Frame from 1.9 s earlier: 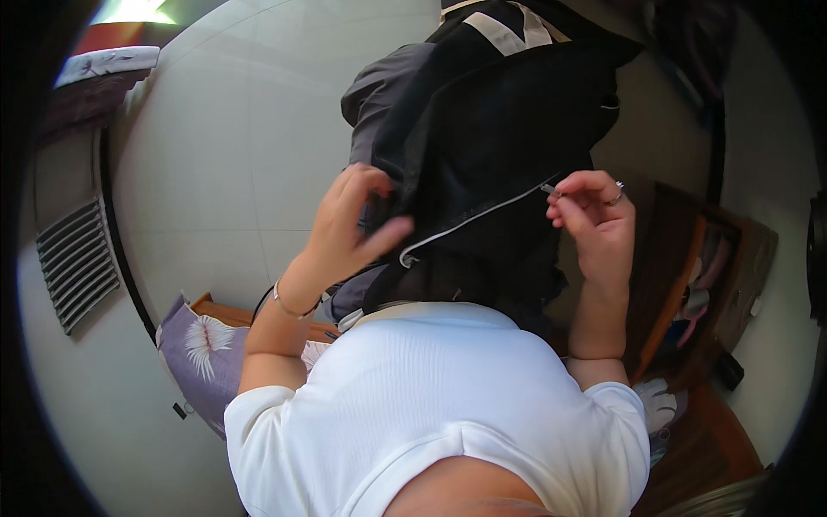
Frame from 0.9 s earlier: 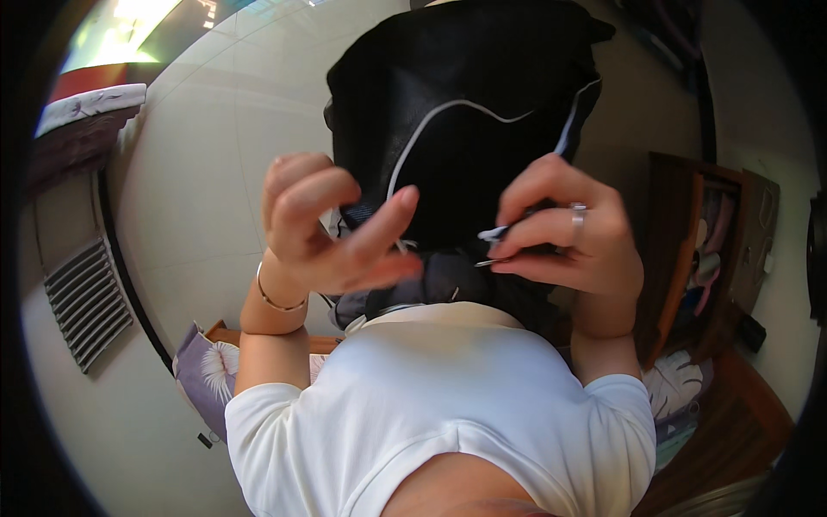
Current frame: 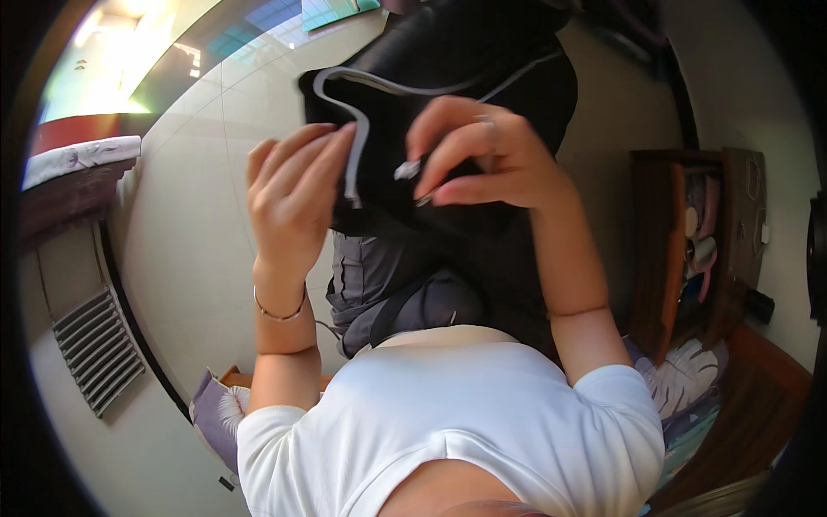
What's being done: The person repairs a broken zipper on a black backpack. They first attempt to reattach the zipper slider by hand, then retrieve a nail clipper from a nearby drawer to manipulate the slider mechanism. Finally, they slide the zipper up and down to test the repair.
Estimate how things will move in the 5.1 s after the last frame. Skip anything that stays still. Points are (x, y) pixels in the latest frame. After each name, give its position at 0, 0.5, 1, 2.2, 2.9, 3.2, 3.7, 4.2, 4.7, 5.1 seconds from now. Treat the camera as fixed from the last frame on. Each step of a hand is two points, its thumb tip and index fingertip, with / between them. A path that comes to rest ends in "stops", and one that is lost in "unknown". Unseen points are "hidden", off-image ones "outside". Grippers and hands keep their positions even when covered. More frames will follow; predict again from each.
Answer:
black fabric zipper bag: (452, 84) (447, 117) (435, 133) (446, 157) (446, 150) (447, 146) (445, 147) (445, 147) (440, 151) (440, 154)
small metal zipper slider: (425, 200) (476, 171) (459, 221) (468, 245) (463, 234) (466, 240) (470, 224) (472, 235) (451, 238) (464, 230)
left hand: (330, 160)/(343, 126) (403, 191)/(407, 183) (404, 222)/(407, 200) (413, 233)/(416, 249) (419, 230)/(422, 232) (416, 225)/(422, 229) (412, 228)/(420, 225) (419, 226)/(424, 227) (422, 231)/(428, 224) (435, 235)/(436, 225)
right hand: (435, 202)/(431, 188) (477, 191)/(470, 163) (470, 231)/(476, 206) (458, 263)/(485, 245) (471, 252)/(472, 222) (463, 259)/(473, 228) (463, 241)/(477, 219) (457, 256)/(479, 229) (446, 249)/(455, 228) (462, 238)/(466, 219)

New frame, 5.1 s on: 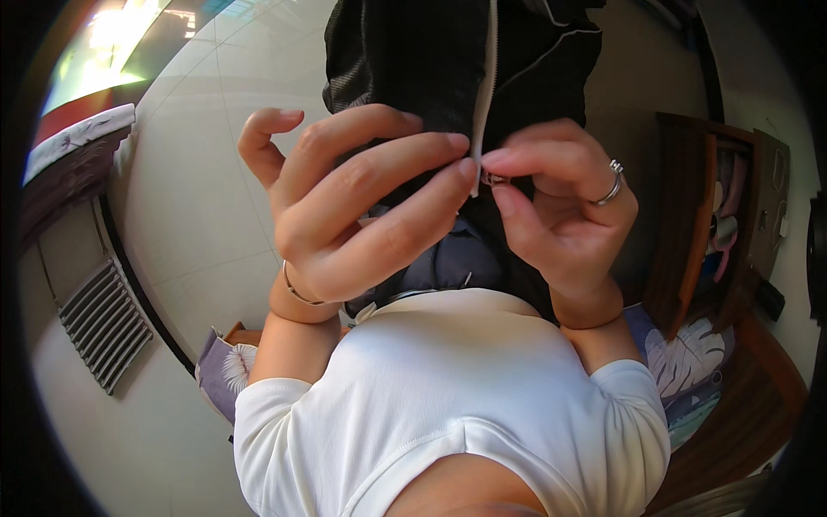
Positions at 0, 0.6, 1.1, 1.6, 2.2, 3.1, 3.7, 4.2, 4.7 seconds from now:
black fabric zipper bag: (465, 75) (472, 76) (472, 79) (470, 84) (470, 87) (474, 85) (472, 80) (464, 63) (468, 56)
small metal zipper slider: (495, 178) (494, 169) (491, 183) (497, 190) (495, 188) (504, 179) (479, 163) (439, 165) (439, 161)
left hand: (455, 183)/(460, 170) (469, 202)/(469, 189) (465, 204)/(465, 185) (456, 187)/(455, 171) (454, 184)/(459, 174) (466, 190)/(471, 170) (438, 163)/(445, 154) (425, 181)/(422, 169) (419, 164)/(416, 155)
right hand: (490, 188)/(500, 163) (496, 175)/(512, 153) (491, 195)/(503, 165) (499, 202)/(507, 181) (500, 198)/(515, 180) (504, 191)/(521, 173) (485, 174)/(499, 157) (463, 176)/(464, 164) (445, 173)/(453, 139)

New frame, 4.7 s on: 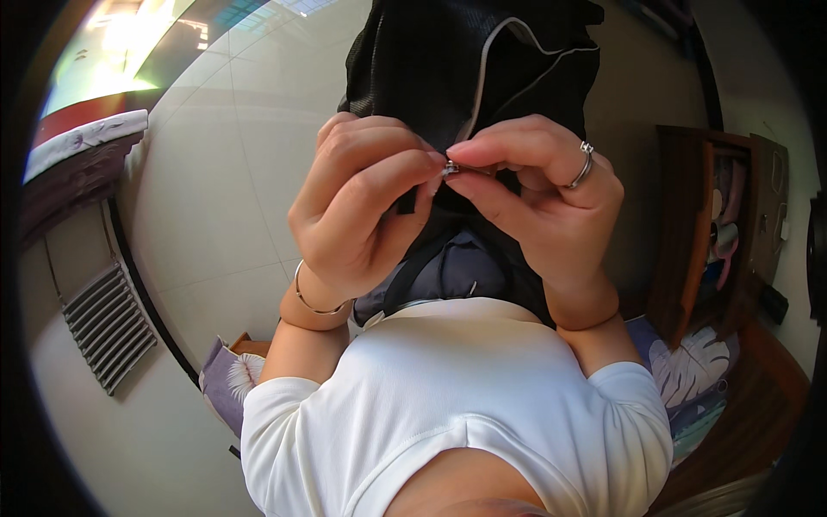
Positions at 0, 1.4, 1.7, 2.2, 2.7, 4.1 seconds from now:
black fabric zipper bag: (476, 78) (453, 76) (458, 74) (470, 72) (456, 69) hidden
small metal zipper slider: (451, 167) (443, 167) (442, 156) (454, 156) (448, 143) (451, 157)
left hand: (433, 171)/(432, 161) (420, 170)/(417, 166) (419, 155)/(410, 153) (422, 160)/(415, 156) (416, 156)/(405, 150) unknown
right hand: (456, 177)/(463, 148) (452, 177)/(457, 159) (457, 158)/(461, 143) (461, 166)/(463, 157) (459, 144)/(462, 133) (466, 172)/(453, 140)

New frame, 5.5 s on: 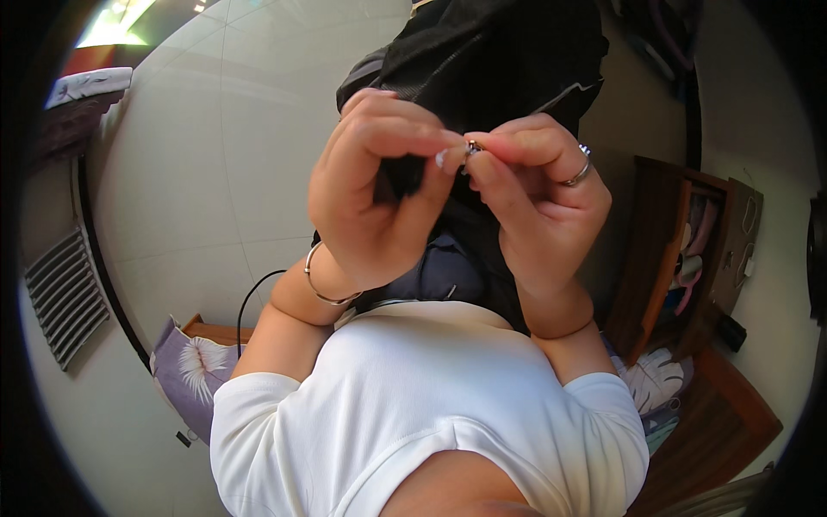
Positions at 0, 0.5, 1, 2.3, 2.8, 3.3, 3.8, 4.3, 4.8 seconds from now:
small metal zipper slider: (473, 147) (472, 126) (477, 118) (482, 121) (482, 117) (478, 114) (471, 110) stops
left hand: (450, 147)/(445, 142) (444, 130)/(447, 121) (435, 131)/(449, 119) (446, 131)/(462, 122) (460, 136)/(460, 126) (462, 132)/(458, 122) (449, 125)/(451, 119) (444, 131)/(451, 121) (446, 132)/(454, 123)
right hand: (462, 166)/(477, 147) (468, 150)/(479, 114) (480, 134)/(485, 108) (493, 133)/(499, 111) (487, 134)/(500, 113) (472, 139)/(479, 104) (472, 133)/(479, 99) (467, 133)/(474, 107) (468, 134)/(474, 108)

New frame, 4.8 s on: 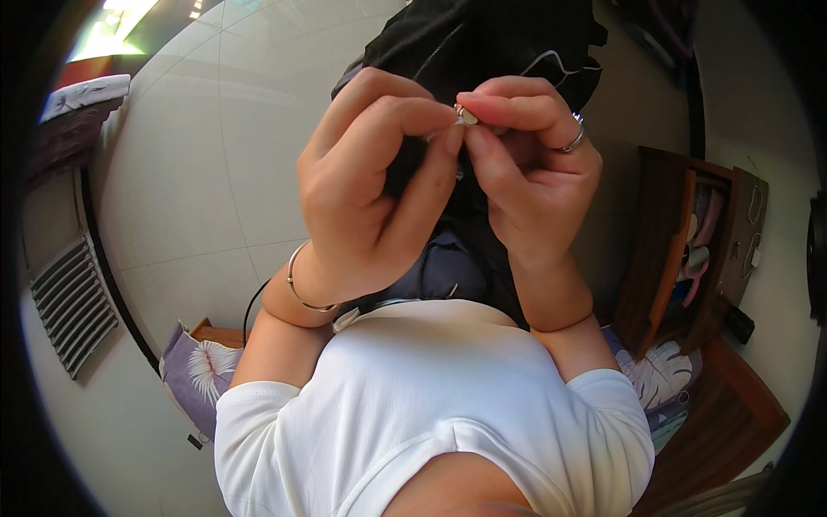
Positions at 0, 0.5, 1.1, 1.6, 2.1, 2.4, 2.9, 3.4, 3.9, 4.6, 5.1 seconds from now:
black fabric zipper bag: (483, 54) (480, 54) (488, 53) (483, 72) (485, 79) (473, 102) (474, 135) (478, 134) (505, 120) (505, 121) (499, 123)
small metal zipper slider: (464, 114) (456, 115) (465, 114) (457, 179) (468, 182) (452, 212) (437, 223) (444, 212) (466, 195) (464, 204) (463, 214)
left hand: (441, 133)/(447, 124) (432, 131)/(437, 121) (423, 135)/(442, 113) (437, 174)/(445, 153) (439, 190)/(451, 173) (405, 210)/(433, 228) (396, 227)/(412, 220) (422, 241)/(403, 194) (450, 194)/(439, 171) (440, 198)/(433, 165) (437, 216)/(437, 193)
right hand: (463, 134)/(468, 107) (454, 132)/(459, 109) (469, 130)/(475, 108) (455, 193)/(476, 175) (473, 193)/(491, 162) (463, 225)/(477, 178) (447, 236)/(465, 222) (447, 218)/(467, 208) (478, 210)/(507, 202) (472, 212)/(497, 215) (472, 220)/(496, 214)

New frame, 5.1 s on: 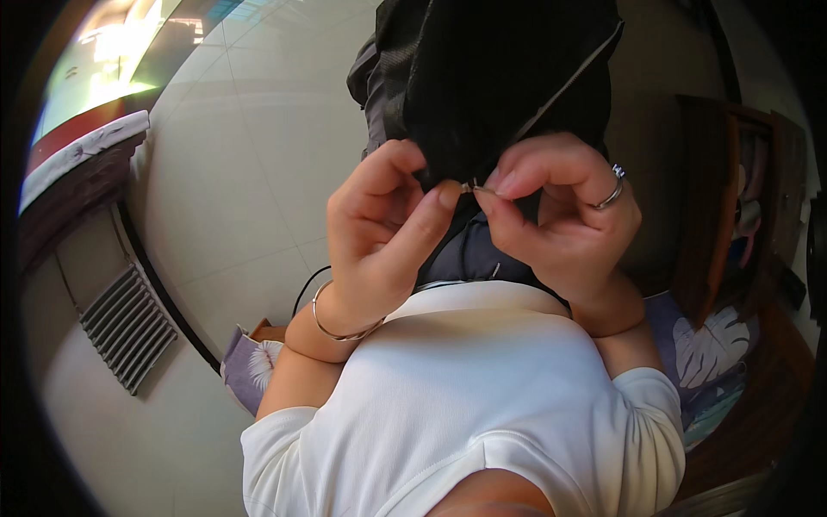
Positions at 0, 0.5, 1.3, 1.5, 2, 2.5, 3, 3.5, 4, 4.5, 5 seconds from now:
black fabric zipper bag: (494, 78) (496, 75) (509, 65) (510, 64) (529, 54) (477, 54) (464, 51) (463, 54) (345, 37) (269, 110) (318, 134)
left hand: (445, 194)/(440, 168) (442, 184)/(426, 177) (435, 174)/(452, 161) (428, 177)/(457, 168) (486, 60)/outside (297, 27)/(318, 34) (339, 157)/(344, 145) (324, 134)/(329, 121) (209, 206)/(202, 193) (275, 284)/(270, 277) (289, 241)/(286, 242)
right hand: (485, 193)/(506, 183) (471, 195)/(497, 189) (474, 184)/(507, 157) (477, 194)/(505, 159) (435, 226)/(434, 221) (596, 142)/(604, 135) (552, 47)/(559, 48) outside unknown

